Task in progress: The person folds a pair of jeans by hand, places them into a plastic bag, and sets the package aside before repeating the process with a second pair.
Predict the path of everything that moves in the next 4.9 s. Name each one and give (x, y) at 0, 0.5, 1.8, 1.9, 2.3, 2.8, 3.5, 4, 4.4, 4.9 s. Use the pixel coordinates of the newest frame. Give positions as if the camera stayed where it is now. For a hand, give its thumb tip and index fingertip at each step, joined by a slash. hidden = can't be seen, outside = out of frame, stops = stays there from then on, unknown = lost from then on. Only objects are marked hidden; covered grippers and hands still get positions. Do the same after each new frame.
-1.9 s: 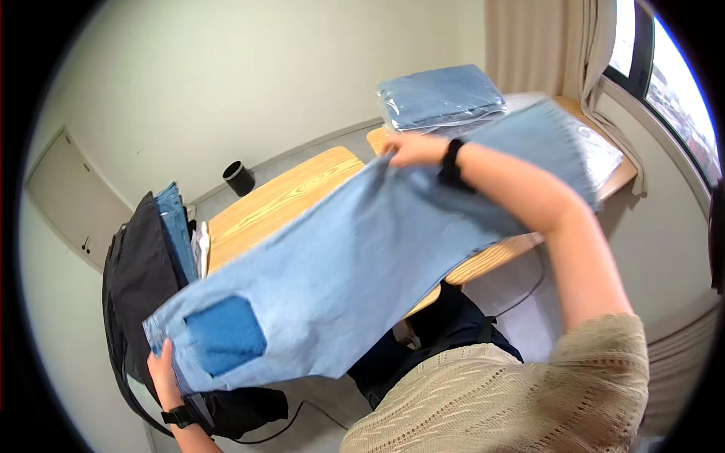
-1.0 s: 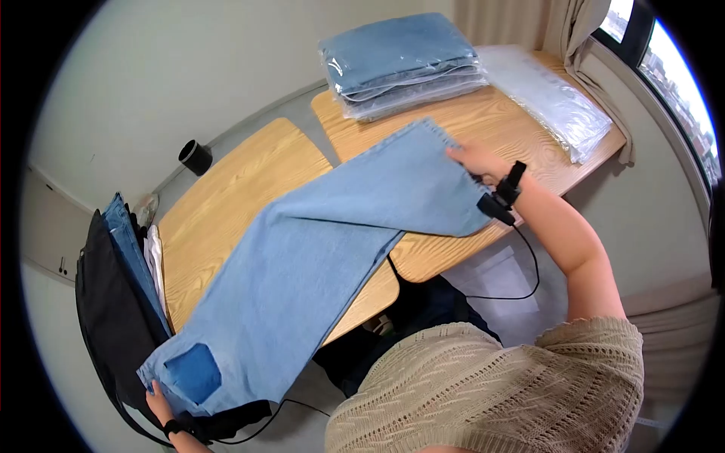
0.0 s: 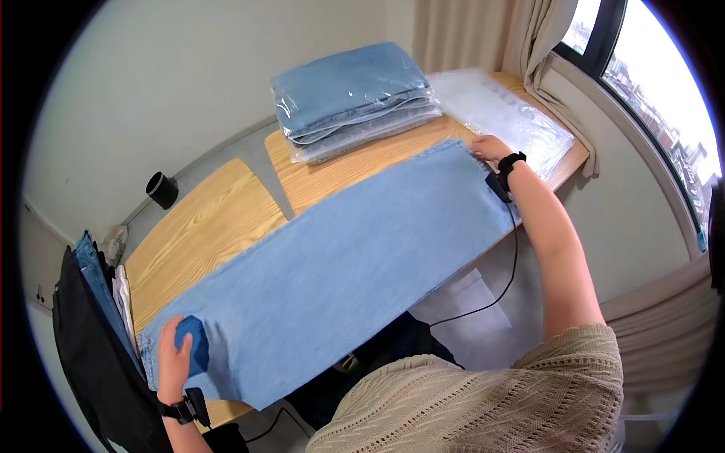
light blue jeans with dark pocket patch: (340, 266) (343, 260) (348, 268) (349, 270) (328, 284) (281, 319) (281, 319) (281, 319) (281, 319) (340, 287)
left hand: (186, 334)/(177, 315) (202, 277)/(203, 269) (206, 277)/(201, 275) (205, 277)/(201, 274) (197, 274)/(183, 254) (199, 369)/(178, 350) (275, 408)/(261, 380) (255, 403)/(257, 379) (243, 399)/(246, 380) (239, 408)/(243, 391)
right hand: (468, 146)/(474, 151) (458, 140)/(457, 139) (482, 174)/(494, 179) (484, 175)/(490, 182) (495, 159)/(498, 147) (333, 351)/(314, 332) (343, 353)/(316, 340) (347, 350)/(323, 341) (349, 345)/(323, 335) (496, 232)/(482, 215)

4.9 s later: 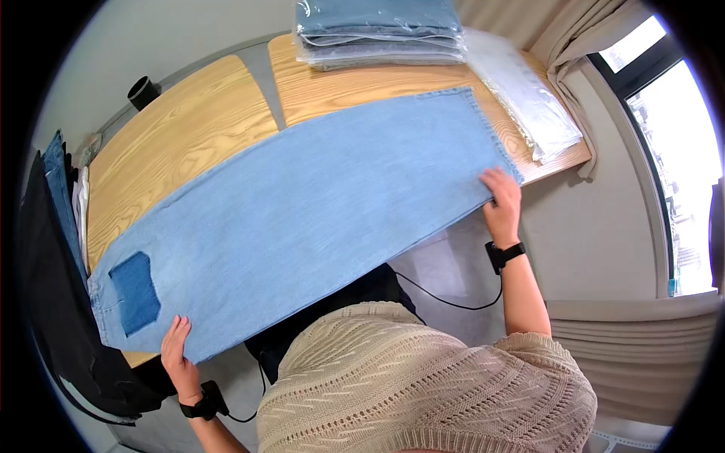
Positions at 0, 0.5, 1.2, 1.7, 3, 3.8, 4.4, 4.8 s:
light blue jeans with dark pocket patch: (312, 213) (264, 237) (262, 225) (263, 227) (266, 229) (318, 204) (318, 203) (324, 201)
left hand: (181, 342)/(186, 322) (176, 349)/(174, 324) (161, 305)/(158, 319) (158, 328)/(151, 336) (174, 289)/(169, 292) (179, 281)/(174, 284) (212, 299)/(195, 278) (234, 301)/(202, 270)
right hand: (492, 197)/(484, 175) (511, 169)/(509, 161) (506, 143)/(506, 144) (498, 143)/(499, 144) (503, 140)/(502, 136) (500, 149)/(510, 155) (511, 143)/(514, 146) (508, 152)/(498, 147)

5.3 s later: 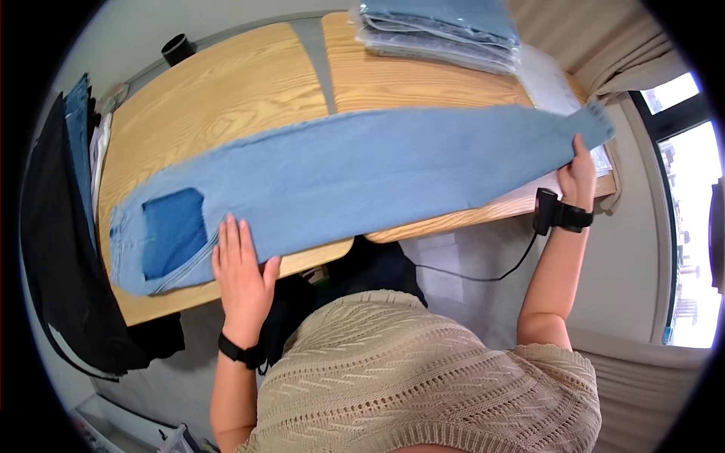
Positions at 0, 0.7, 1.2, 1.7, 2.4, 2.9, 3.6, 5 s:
light blue jeans with dark pocket patch: (340, 179) (281, 189) (277, 191) (277, 191) (277, 191) (271, 193) (349, 169) (354, 162)
left hand: (269, 256)/(241, 219) (271, 256)/(238, 223) (272, 255)/(238, 222) (272, 255)/(267, 222) (179, 277)/(162, 261) (124, 261)/(130, 252) (332, 160)/(337, 121) (279, 246)/(281, 197)
right hand: (577, 130)/(568, 123) (332, 220)/(297, 184) (302, 239)/(274, 203) (394, 199)/(401, 162) (279, 250)/(254, 219) (281, 250)/(256, 220) (286, 235)/(283, 220) (461, 139)/(451, 149)

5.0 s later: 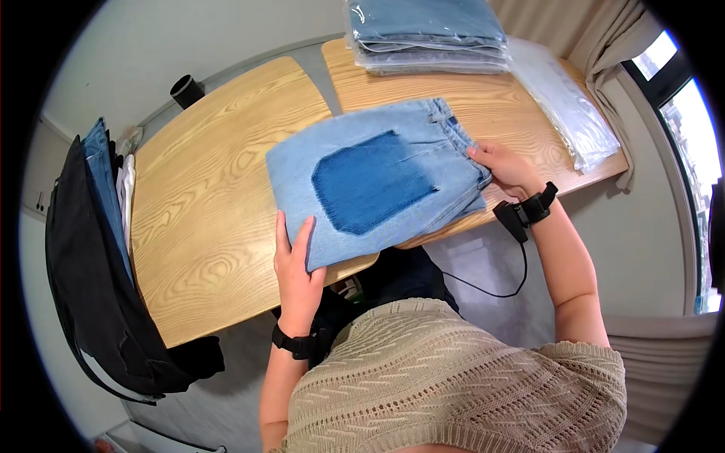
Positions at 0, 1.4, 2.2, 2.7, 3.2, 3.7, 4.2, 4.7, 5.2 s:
light blue jeans with dark pocket patch: (374, 179) (374, 181) (368, 176) (370, 177) (372, 175) (373, 177) (390, 166) stops
left hand: (313, 261)/(310, 216) (394, 202)/(392, 180) (360, 240)/(358, 199) (338, 223)/(343, 194) (355, 220)/(347, 186) (350, 226)/(351, 190) (338, 255)/(357, 210) (320, 253)/(350, 222) (337, 254)/(360, 215)
right hand: (466, 143)/(459, 154) (464, 130)/(458, 108) (450, 192)/(427, 168) (441, 196)/(413, 166) (399, 192)/(381, 169) (466, 178)/(439, 148) (488, 182)/(462, 149) (540, 121)/(545, 99) (574, 125)/(570, 126)

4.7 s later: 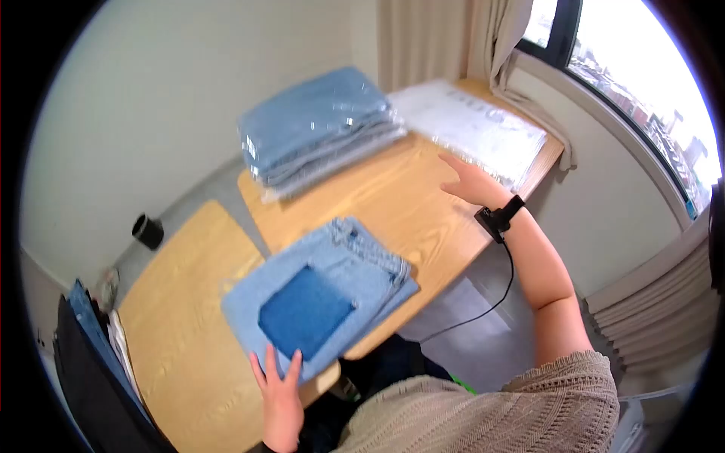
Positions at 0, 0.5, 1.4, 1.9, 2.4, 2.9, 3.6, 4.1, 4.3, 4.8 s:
light blue jeans with dark pocket patch: (317, 300) (317, 300) (317, 300) (317, 300) (317, 300) (316, 294) (409, 240) (405, 242) (402, 250) (283, 346)
clear plastic zip bag: (467, 128) (469, 123) hidden hidden (261, 306) (231, 351) stops
left hand: (286, 385)/(299, 354) (303, 379)/(306, 344) unknown
right hand: (442, 178)/(440, 151) (488, 149)/(486, 152) unknown

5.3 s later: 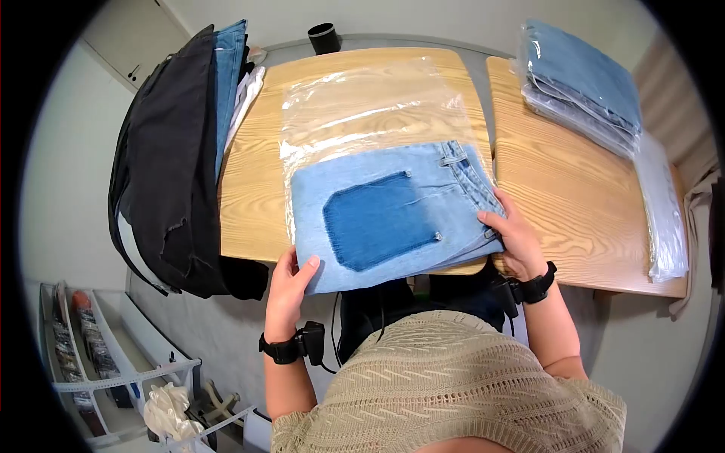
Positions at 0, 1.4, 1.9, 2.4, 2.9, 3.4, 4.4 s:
light blue jeans with dark pocket patch: (391, 215) (455, 186) (461, 192) (550, 182) (441, 252) (434, 243) (384, 197)
clear plastic zip bag: (374, 122) (374, 122) (374, 122) (374, 182) (356, 135) (367, 144) (378, 174)
left hand: (316, 255)/(309, 242) (462, 250)/(484, 218) (354, 264)/(355, 245) (325, 265)/(329, 260) (320, 230)/(343, 176) (342, 245)/(382, 195) (349, 285)/(374, 261)
right hand: (479, 214)/(478, 190) (508, 205)/(482, 199) (508, 218)/(493, 205) (608, 241)/(598, 208) (498, 318)/(500, 252) (472, 270)/(469, 229) (435, 225)/(433, 188)

